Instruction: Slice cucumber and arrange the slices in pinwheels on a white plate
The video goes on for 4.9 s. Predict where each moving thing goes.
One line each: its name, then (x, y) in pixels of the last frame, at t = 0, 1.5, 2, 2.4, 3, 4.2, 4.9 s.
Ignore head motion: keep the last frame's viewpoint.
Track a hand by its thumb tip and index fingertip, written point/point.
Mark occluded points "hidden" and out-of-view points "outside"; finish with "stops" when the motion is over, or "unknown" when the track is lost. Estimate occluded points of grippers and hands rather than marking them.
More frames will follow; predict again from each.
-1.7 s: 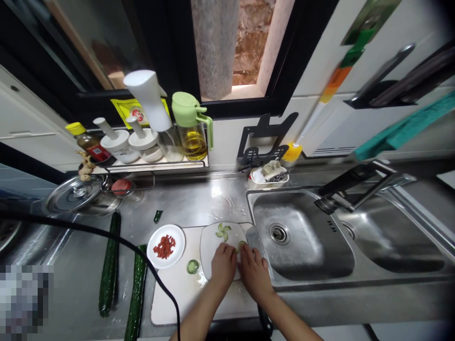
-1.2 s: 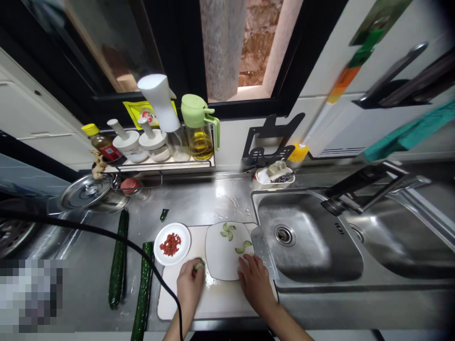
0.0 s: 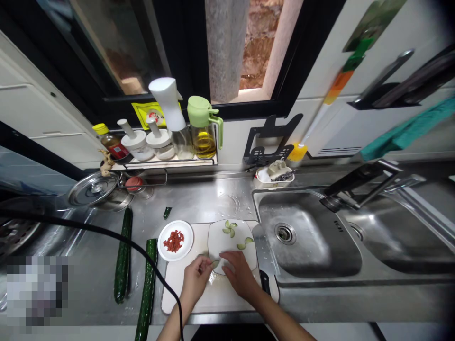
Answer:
thin cucumber slice: (215, 263) (247, 243) stops
thin cucumber slice: hidden hidden hidden hidden hidden (205, 261) (230, 258)
left hand: (214, 262)/(211, 266) (240, 240)/(243, 240) (240, 238)/(243, 239) (240, 239)/(242, 236) (223, 248)/(225, 246) (208, 262)/(207, 264) (223, 260)/(225, 262)
right hand: (227, 266)/(220, 256) (252, 249)/(248, 249) (250, 247)/(248, 250) (250, 247)/(248, 250) (249, 259)/(246, 258) (232, 271)/(224, 263) (235, 262)/(233, 258)

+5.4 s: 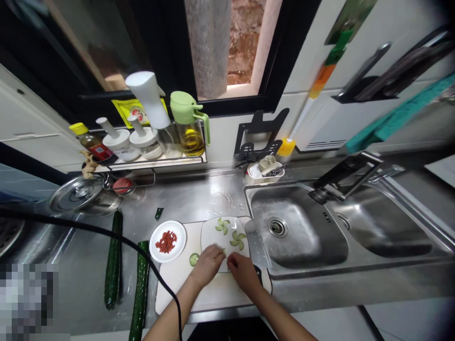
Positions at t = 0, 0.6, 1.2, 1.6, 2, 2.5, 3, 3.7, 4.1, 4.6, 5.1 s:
thin cucumber slice: hidden hidden hidden hidden hidden (194, 258) (195, 257) (196, 258) (208, 262) (214, 261) (223, 254)
left hand: (223, 256)/(224, 260) (222, 260)/(228, 258) (221, 261)/(227, 257) (221, 261)/(227, 257) (194, 259)/(197, 252) (191, 260)/(189, 257) (192, 259)/(193, 254) (191, 259)/(193, 260) (205, 259)/(205, 261) (211, 250)/(218, 259) (219, 256)/(218, 254)
right hand: (232, 261)/(229, 265) (233, 262)/(228, 265) (232, 265)/(228, 269) (233, 266)/(227, 268) (237, 267)/(231, 269) (235, 270)/(230, 273) (236, 270)/(230, 273) (236, 272)/(231, 273) (223, 262)/(219, 254) (220, 262)/(219, 262) (231, 253)/(227, 253)

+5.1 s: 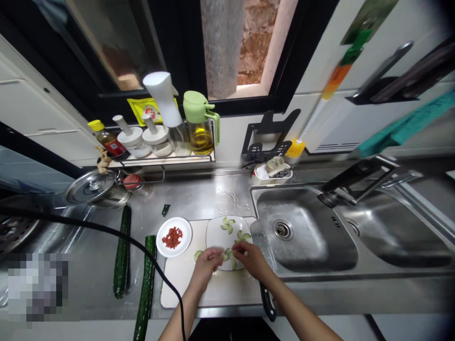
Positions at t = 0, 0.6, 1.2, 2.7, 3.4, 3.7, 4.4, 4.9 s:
thin cucumber slice: hidden hidden hidden (199, 255) (209, 262) (213, 259) (216, 247) (214, 241)
left hand: (224, 255)/(223, 253) (222, 261)/(226, 258) (224, 261)/(227, 260) (196, 258)/(196, 254) (207, 260)/(205, 265) (212, 258)/(210, 261) (215, 248)/(213, 243) (207, 242)/(211, 243)
right hand: (236, 252)/(232, 251) (235, 251)/(234, 254) (234, 250)/(234, 253) (233, 273)/(231, 278) (219, 266)/(212, 253) (218, 259)/(216, 261) (223, 245)/(220, 246) (220, 234)/(219, 236)

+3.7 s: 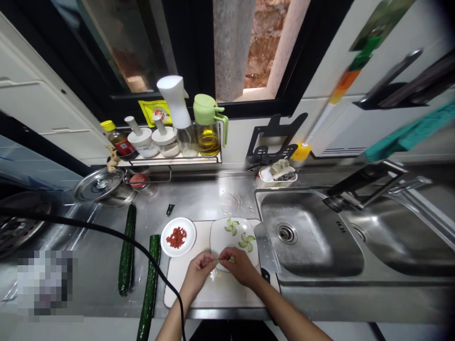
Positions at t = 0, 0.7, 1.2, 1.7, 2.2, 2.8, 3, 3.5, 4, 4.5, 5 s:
thin cucumber slice: (218, 260) (221, 248) (218, 242) stops
thin cucumber slice: hidden hidden hidden hidden hidden (205, 257) (205, 257) (213, 262) (215, 261) (219, 259) (219, 243)
left hand: (218, 259)/(215, 262) (219, 249)/(218, 244) (212, 243)/(216, 244) (211, 243)/(212, 238) (207, 245)/(207, 240) (200, 259)/(201, 257) (199, 259)/(202, 259) (210, 262)/(212, 263) (212, 253)/(215, 260) (218, 255)/(218, 251) (216, 244)/(217, 243)
right hand: (223, 261)/(221, 262) (228, 246)/(225, 248) (224, 236)/(224, 238) (223, 236)/(223, 238) (225, 237)/(224, 240) (231, 263)/(229, 267) (231, 264)/(229, 268) (220, 263)/(213, 256) (218, 262)/(215, 264) (222, 259)/(217, 260) (227, 248)/(223, 248)

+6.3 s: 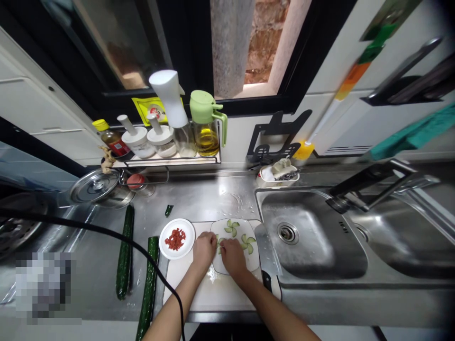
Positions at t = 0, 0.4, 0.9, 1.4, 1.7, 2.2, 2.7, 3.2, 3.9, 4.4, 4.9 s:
left hand: (213, 239)/(216, 242) (207, 244)/(211, 244) (180, 249)/(182, 247) (180, 245)/(182, 246) (202, 247)/(205, 246) (218, 244)/(220, 246) (217, 245)/(220, 247) (215, 246)/(218, 247) (182, 239)/(182, 243) (182, 240)/(183, 243) (188, 239)/(191, 240)
right hand: (226, 247)/(221, 248) (226, 252)/(222, 252) (226, 265)/(221, 266) (226, 270)/(222, 270) (228, 264)/(224, 265) (227, 249)/(222, 250) (226, 247)/(220, 246) (227, 248)/(220, 245) (228, 253)/(221, 250) (227, 255)/(221, 252) (231, 254)/(225, 251)

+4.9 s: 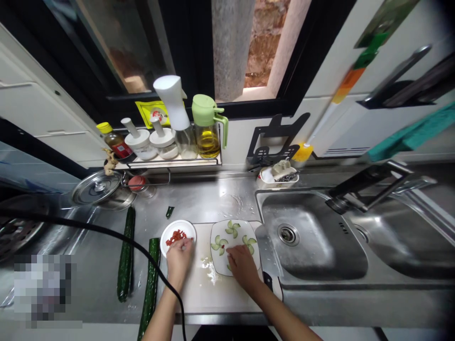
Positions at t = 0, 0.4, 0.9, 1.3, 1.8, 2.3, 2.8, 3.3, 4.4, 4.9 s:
small red goji berry: (191, 241) (231, 232) stops
small red goji berry: hidden hidden hidden hidden hidden hidden hidden (180, 242) (251, 247) (250, 244)
left hand: (189, 240)/(192, 242) (228, 231)/(231, 232) (231, 228)/(233, 231) (230, 228)/(233, 230) (221, 230)/(225, 231) (181, 242)/(181, 245) (180, 242)/(181, 246) (179, 242)/(180, 244) (247, 246)/(250, 247) (245, 246)/(248, 246)
right hand: (232, 255)/(226, 253) (241, 243)/(236, 238) (240, 238)/(234, 229) (238, 237)/(233, 229) (240, 238)/(234, 230) (238, 246)/(234, 242) (240, 249)/(234, 246) (240, 249)/(235, 246) (258, 255)/(251, 249) (256, 253)/(248, 245)

